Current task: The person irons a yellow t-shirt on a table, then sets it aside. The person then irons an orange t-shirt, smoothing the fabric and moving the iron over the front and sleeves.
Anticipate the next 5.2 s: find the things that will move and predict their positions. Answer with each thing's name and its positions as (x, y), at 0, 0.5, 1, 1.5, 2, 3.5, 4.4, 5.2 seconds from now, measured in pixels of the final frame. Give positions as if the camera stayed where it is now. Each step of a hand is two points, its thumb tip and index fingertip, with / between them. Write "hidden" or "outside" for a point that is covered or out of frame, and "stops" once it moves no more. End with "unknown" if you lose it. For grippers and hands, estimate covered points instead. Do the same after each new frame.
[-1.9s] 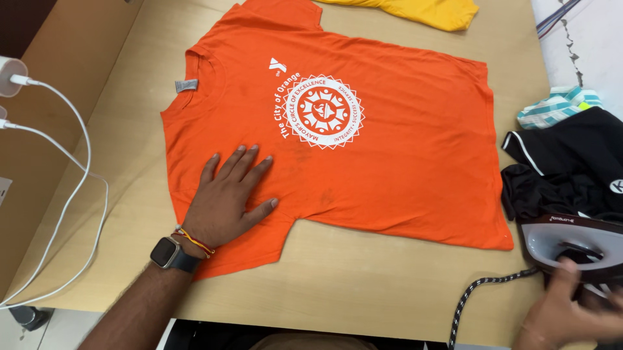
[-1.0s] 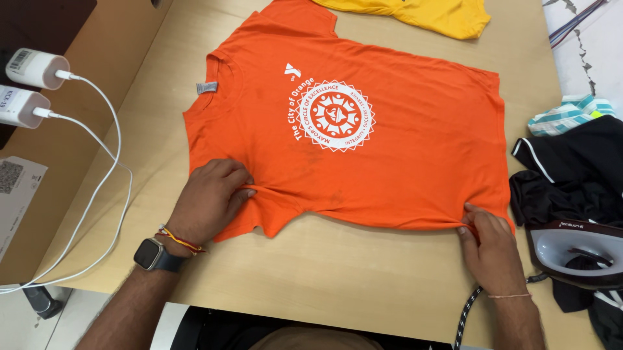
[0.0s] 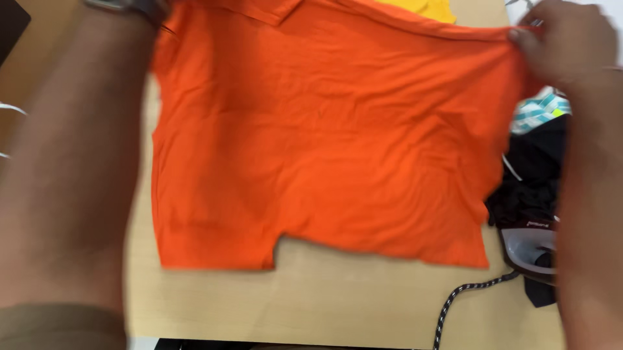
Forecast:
orange t-shirt: (331, 126) (311, 133) (322, 114) (325, 121) (321, 130) (320, 140) (317, 164) (307, 159)
right hand: (531, 31)/(538, 17) (388, 168)/(411, 138) (400, 173)/(421, 140) (412, 188)/(427, 159) (410, 191)/(424, 161) (401, 187)/(427, 150) (402, 175)/(421, 146) (396, 177)/(418, 148)

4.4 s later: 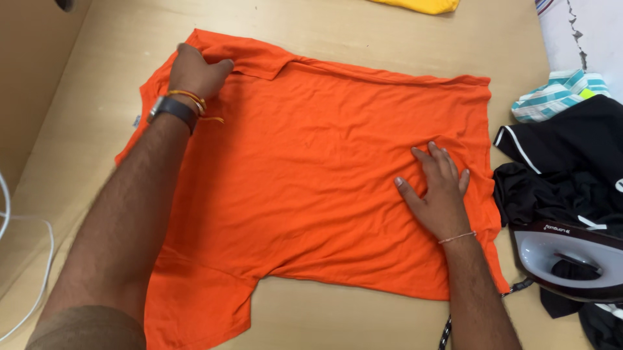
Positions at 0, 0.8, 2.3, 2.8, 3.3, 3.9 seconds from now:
orange t-shirt: (311, 175) (299, 172) (309, 152) (302, 148) (310, 145) (310, 145)
grey and black electric iron: (569, 262) (569, 262) (569, 262) (569, 262) (592, 268) (571, 189)
left hand: (230, 62)/(194, 53) (260, 14)/outside (242, 122)/(225, 81) (255, 201)/(248, 158) (269, 198)/(255, 153) (294, 185)/(295, 167)
right hand: (397, 182)/(415, 151) (391, 184)/(411, 154) (409, 165)/(430, 138) (420, 213)/(439, 182) (567, 289)/outside (575, 219)/(577, 225)

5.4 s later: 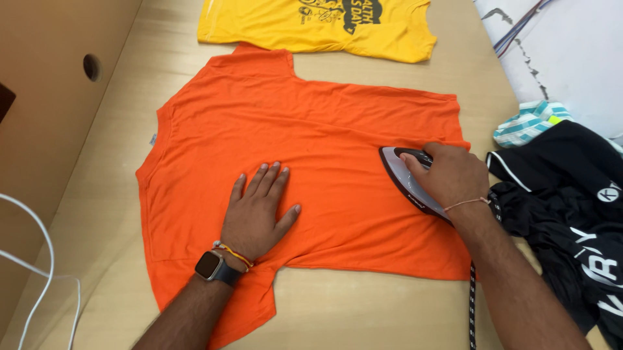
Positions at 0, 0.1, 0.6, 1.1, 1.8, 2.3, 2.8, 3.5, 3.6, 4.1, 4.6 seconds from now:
grey and black electric iron: (419, 178) (423, 175) (371, 192) (365, 201) (457, 207) (399, 235) (372, 243) (471, 248) (473, 250) (413, 186) (417, 171)
left hand: (296, 208)/(282, 168) (296, 208)/(283, 168) (290, 198)/(280, 167) (293, 196)/(283, 166) (295, 206)/(284, 168) (291, 204)/(282, 171) (293, 204)/(282, 169) (295, 212)/(284, 175) (295, 214)/(284, 176) (394, 261)/(404, 240) (404, 291)/(411, 245)
right hand: (405, 158)/(425, 161) (410, 153)/(430, 156) (358, 178)/(379, 175) (348, 187)/(372, 187) (448, 186)/(471, 192) (384, 223)/(404, 216) (356, 233)/(380, 225) (462, 230)/(484, 234) (461, 232)/(484, 235) (400, 172)/(425, 172) (401, 152)/(431, 156)

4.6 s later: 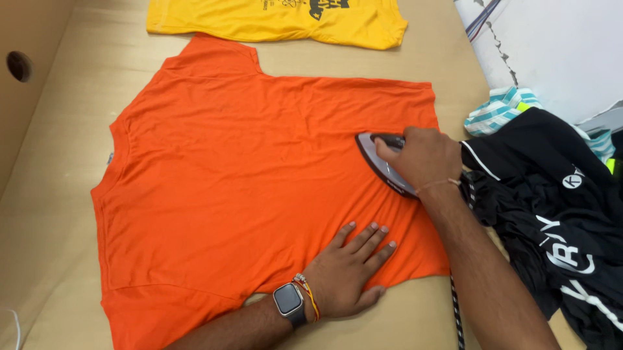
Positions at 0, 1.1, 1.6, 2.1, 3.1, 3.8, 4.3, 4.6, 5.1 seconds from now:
grey and black electric iron: (392, 161) (415, 185) (438, 220) (452, 247) (403, 109) (403, 119) (419, 153) (424, 144) (437, 143)
left hand: (382, 289)/(388, 240) (361, 261)/(368, 204) (229, 196)/(206, 155) (251, 203)/(239, 172) (391, 268)/(397, 219) (393, 274)/(403, 235) (388, 274)/(400, 249) (391, 273)/(403, 246) (391, 281)/(409, 258)
right hand: (375, 142)/(407, 145) (401, 161)/(428, 165) (424, 201)/(451, 205) (432, 223)/(463, 225) (387, 89)/(416, 93) (384, 104)/(411, 97) (403, 142)/(430, 140) (409, 135)/(438, 131) (419, 124)/(447, 127)

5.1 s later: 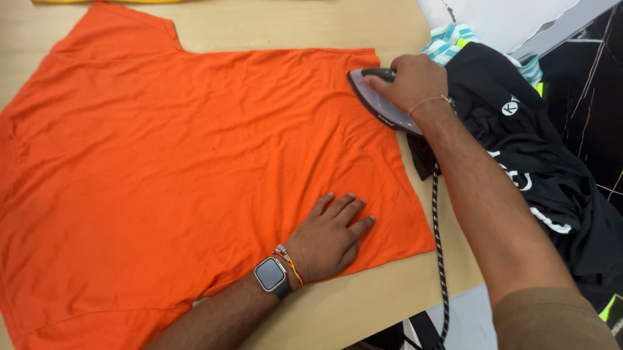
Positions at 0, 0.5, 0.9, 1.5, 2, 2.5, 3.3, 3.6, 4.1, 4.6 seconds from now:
grey and black electric iron: (386, 98) (374, 153) (387, 163) (299, 121) (321, 72) (319, 68) (252, 71) (264, 62) (267, 60) (178, 93)
left hand: (355, 244)/(369, 218) (364, 253)/(368, 243) (363, 254)/(373, 238) (365, 250)/(379, 222) (367, 244)/(378, 216) (368, 251)/(377, 223) (366, 246)/(376, 221) (363, 246)/(375, 220) (164, 141)/(126, 106) (167, 139)/(154, 155)
right hand: (366, 80)/(394, 80) (356, 141)/(389, 138) (369, 150)/(398, 144) (281, 112)/(308, 101) (301, 56)/(325, 49) (296, 55)/(322, 47) (229, 61)/(258, 51) (235, 41)/(268, 40) (242, 39)/(277, 36) (147, 89)/(181, 71)

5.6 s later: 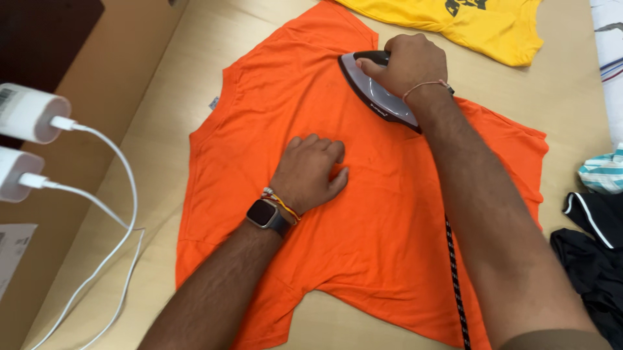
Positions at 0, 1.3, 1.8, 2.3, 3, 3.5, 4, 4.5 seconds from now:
grey and black electric iron: (380, 87) (301, 54) (306, 53) (312, 52) (307, 55) (315, 82) (344, 71) (301, 106)
left hand: (346, 170)/(335, 162) (321, 147)/(283, 103) (320, 145)/(282, 102) (321, 145)/(283, 101) (320, 145)/(284, 102) (323, 148)/(278, 98) (324, 150)/(283, 111) (308, 136)/(282, 117)
right hand: (357, 64)/(388, 66) (279, 33)/(315, 28) (285, 30)/(322, 30) (290, 27)/(327, 27) (289, 36)/(328, 33) (295, 64)/(325, 58) (325, 45)/(360, 45) (276, 94)/(312, 81)

